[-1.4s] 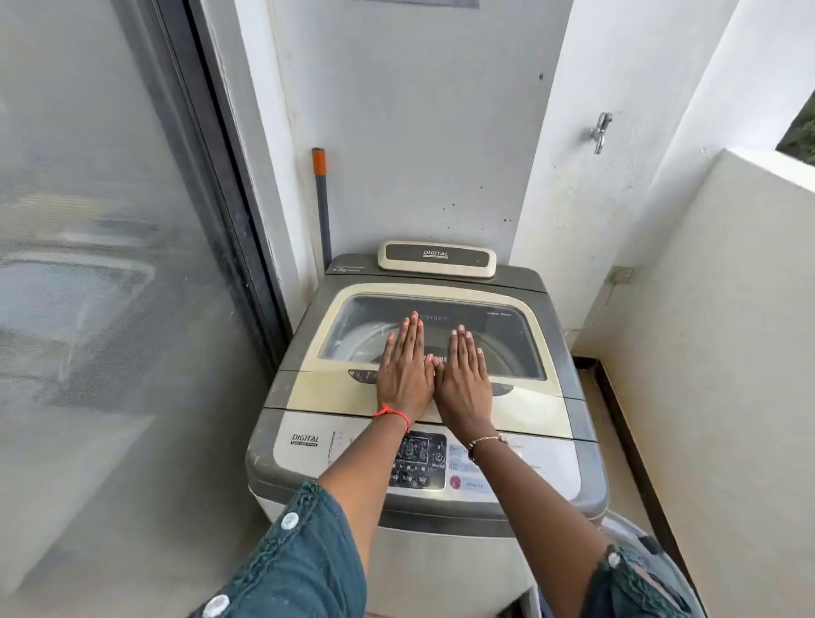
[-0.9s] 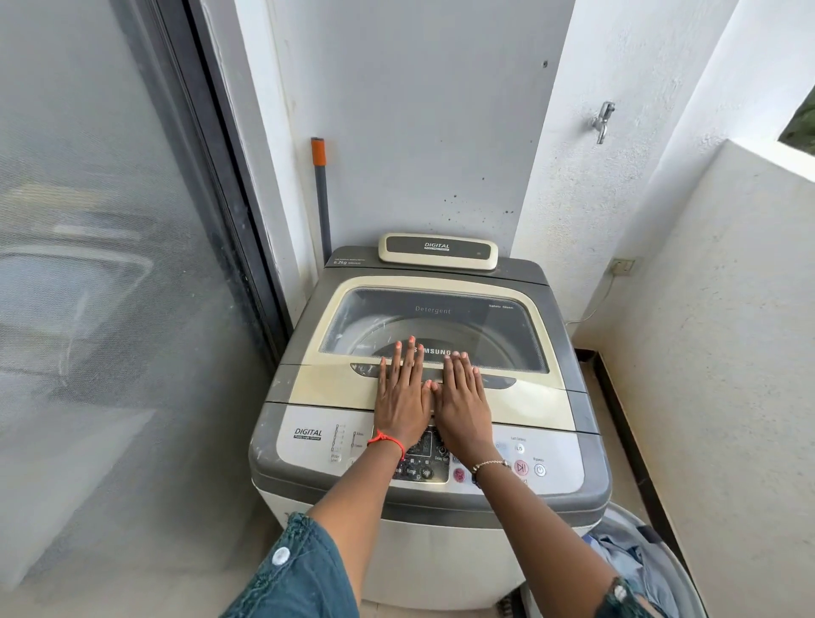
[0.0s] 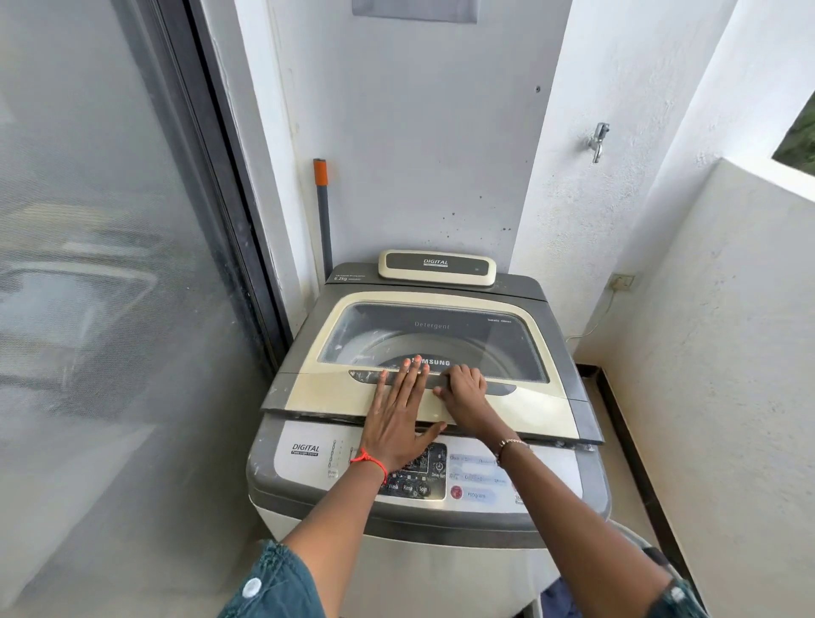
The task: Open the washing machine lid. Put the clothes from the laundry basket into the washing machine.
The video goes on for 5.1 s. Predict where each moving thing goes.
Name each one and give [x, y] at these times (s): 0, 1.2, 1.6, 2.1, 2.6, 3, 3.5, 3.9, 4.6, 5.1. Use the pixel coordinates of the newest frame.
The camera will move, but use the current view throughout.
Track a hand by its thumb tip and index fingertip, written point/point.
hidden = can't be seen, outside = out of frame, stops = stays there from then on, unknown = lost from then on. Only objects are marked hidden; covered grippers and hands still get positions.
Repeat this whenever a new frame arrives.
washing machine lid: [433, 350] [442, 261] [444, 246] [446, 245] [445, 243] [445, 246] [445, 244] [446, 236] stops
left hand: [444, 415]/[421, 364] [454, 182]/[458, 137] [440, 139]/[418, 114] [435, 176]/[419, 139] [435, 188]/[425, 128] [436, 198]/[425, 131] [434, 201]/[411, 139] [438, 232]/[415, 172] [478, 396]/[457, 343] [741, 532]/[754, 494]
right hand: [438, 384]/[444, 379] [469, 183]/[477, 166] [465, 148]/[484, 135] [480, 170]/[483, 135] [460, 188]/[484, 133] [460, 197]/[484, 134] [468, 203]/[486, 138] [483, 231]/[499, 173] [499, 404]/[511, 366] [726, 578]/[750, 549]

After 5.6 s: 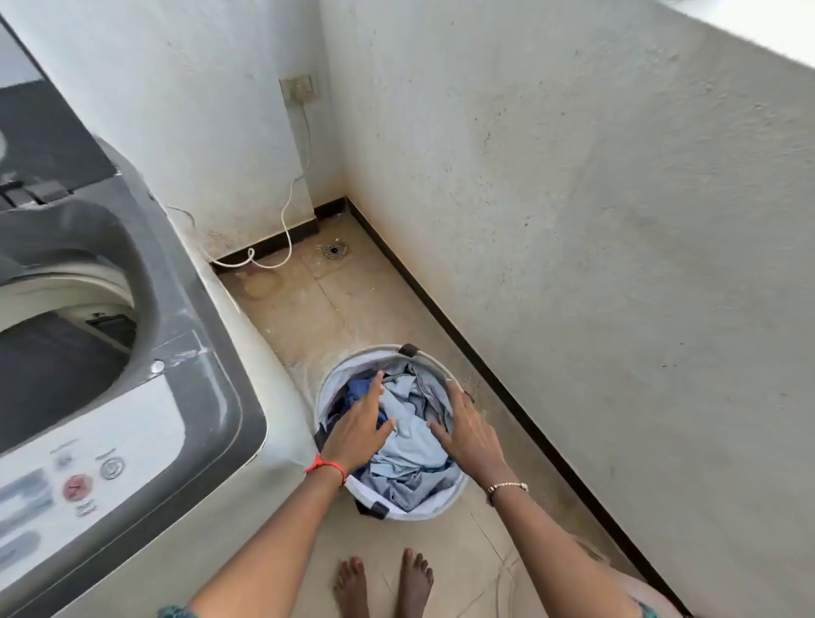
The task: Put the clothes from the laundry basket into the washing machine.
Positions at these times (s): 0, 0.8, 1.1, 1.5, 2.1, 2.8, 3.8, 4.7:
bunch of light blue and navy clothes: [397, 427] [397, 427] [389, 425] [394, 418] [381, 375] outside hidden hidden
left hand: [393, 416]/[378, 366] [388, 428]/[402, 389] [383, 432]/[403, 389] [380, 423]/[389, 398] [356, 382]/[356, 351] unknown
right hand: [428, 418]/[449, 375] [399, 477]/[417, 418] [421, 455]/[415, 406] [424, 429]/[413, 395] [413, 384]/[399, 341] unknown

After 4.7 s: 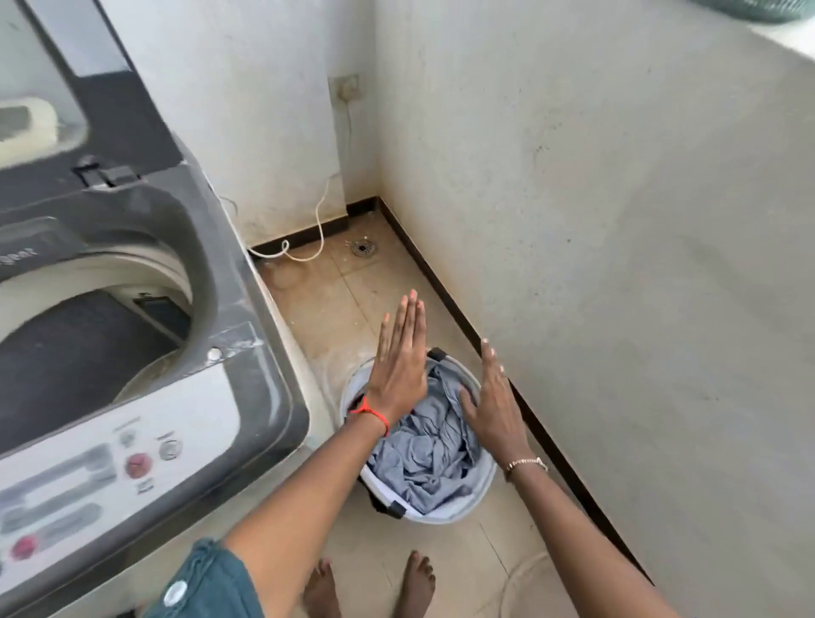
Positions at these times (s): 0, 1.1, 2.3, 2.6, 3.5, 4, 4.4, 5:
large grey cloth: [427, 446] [419, 432] [423, 419] [430, 410] hidden outside outside [53, 424]
left hand: [412, 366]/[415, 306] [419, 467]/[396, 416] [389, 425]/[400, 402] [389, 414]/[403, 384] unknown
right hand: [458, 384]/[487, 338] [448, 448]/[420, 413] [448, 460]/[439, 434] [453, 437]/[439, 414] unknown

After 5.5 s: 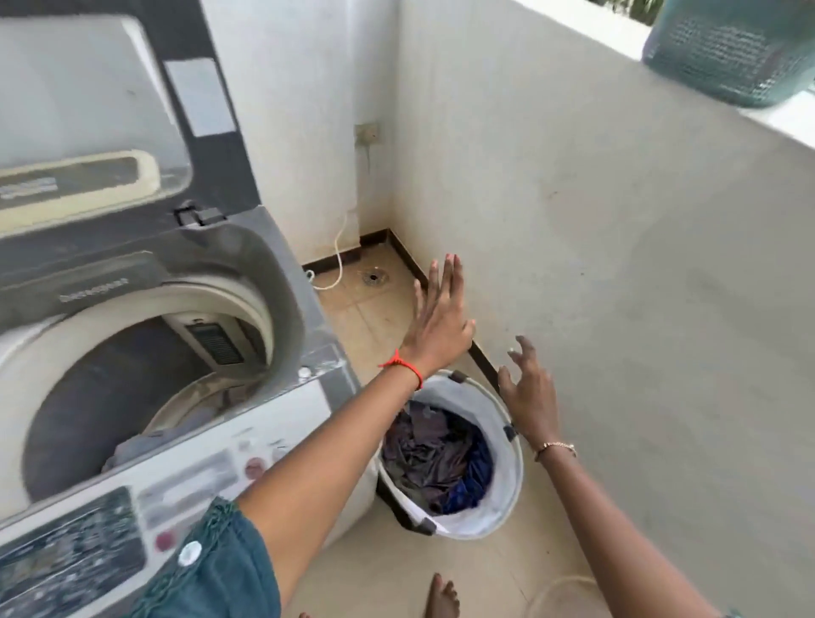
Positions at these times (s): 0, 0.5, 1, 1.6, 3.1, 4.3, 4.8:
brown satin curtain: [423, 452] [423, 452] [423, 452] [422, 443] [499, 382] [181, 330] [177, 318]
left hand: [471, 318]/[453, 254] [438, 484]/[425, 422] [396, 477]/[407, 433] [393, 450]/[409, 432] [407, 351]/[433, 286] outside [151, 393]/[91, 285]
right hand: [501, 368]/[516, 335] [465, 490]/[471, 428] [450, 491]/[435, 445] [442, 459]/[420, 438] [539, 368]/[538, 296] [110, 412]/[93, 343] [232, 393]/[206, 268]

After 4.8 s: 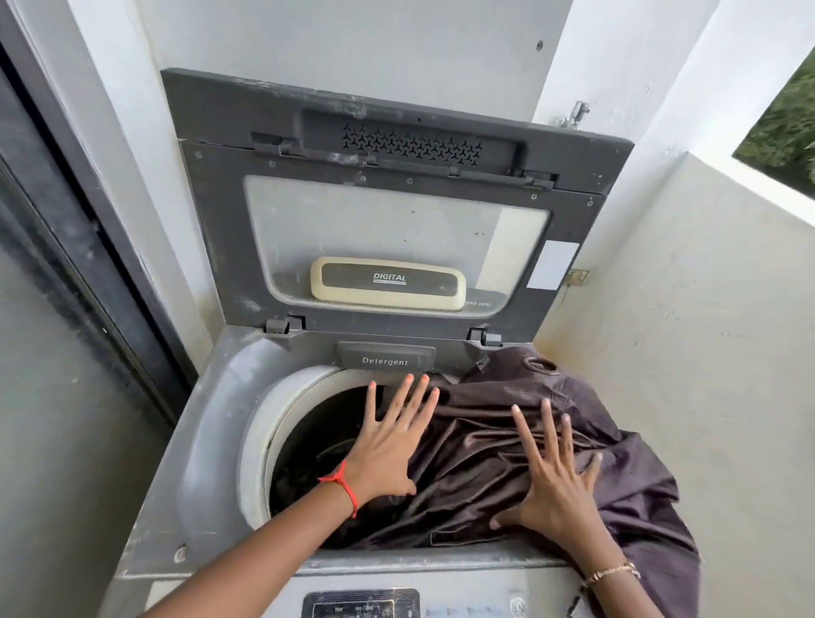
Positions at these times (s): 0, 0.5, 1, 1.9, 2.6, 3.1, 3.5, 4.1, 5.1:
brown satin curtain: [516, 459] [525, 462] [396, 444] [347, 454] stops
left hand: [418, 484]/[432, 384] [456, 500]/[471, 395] [321, 545]/[315, 396] [698, 584]/[702, 460] outside outside outside outside outside
right hand: [490, 527]/[521, 408] [517, 469]/[493, 458] [357, 465]/[333, 436] [771, 617]/[785, 587] outside outside outside outside outside

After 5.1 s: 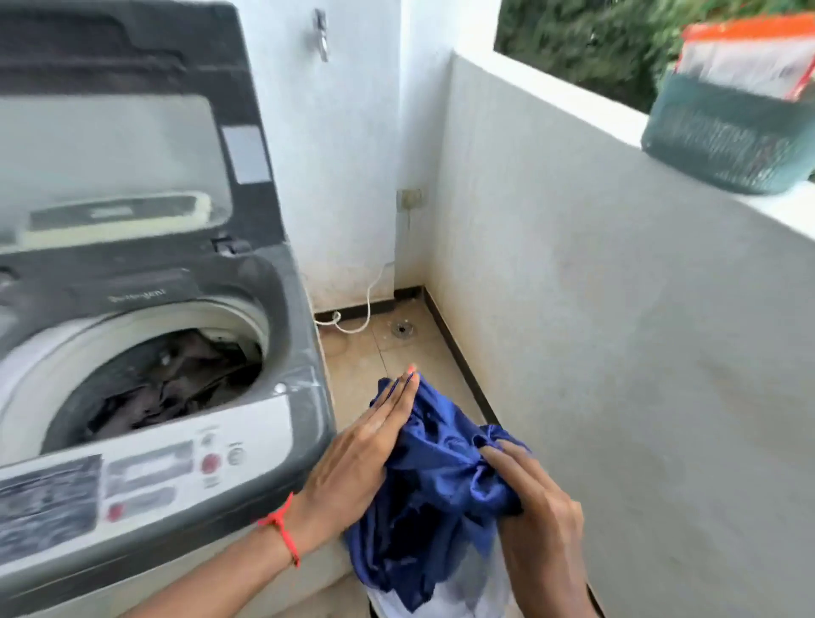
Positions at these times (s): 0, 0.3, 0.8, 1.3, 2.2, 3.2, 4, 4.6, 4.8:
blue satin curtain: [430, 478] [225, 324] [140, 349] [210, 374] [225, 383] [208, 360] [196, 365] [156, 347] [142, 359]
left hand: [352, 454]/[415, 366] [117, 252]/[90, 63] outside [81, 410]/[109, 314] [224, 388]/[286, 355] [69, 398]/[42, 317] [225, 355]/[254, 291] [2, 352]/[6, 270] outside
right hand: [496, 503]/[475, 443] [316, 254]/[253, 174] [122, 304]/[51, 225] [135, 359]/[155, 275] [357, 444]/[306, 367] [132, 388]/[135, 344] [282, 334]/[277, 270] [97, 325]/[82, 286] outside

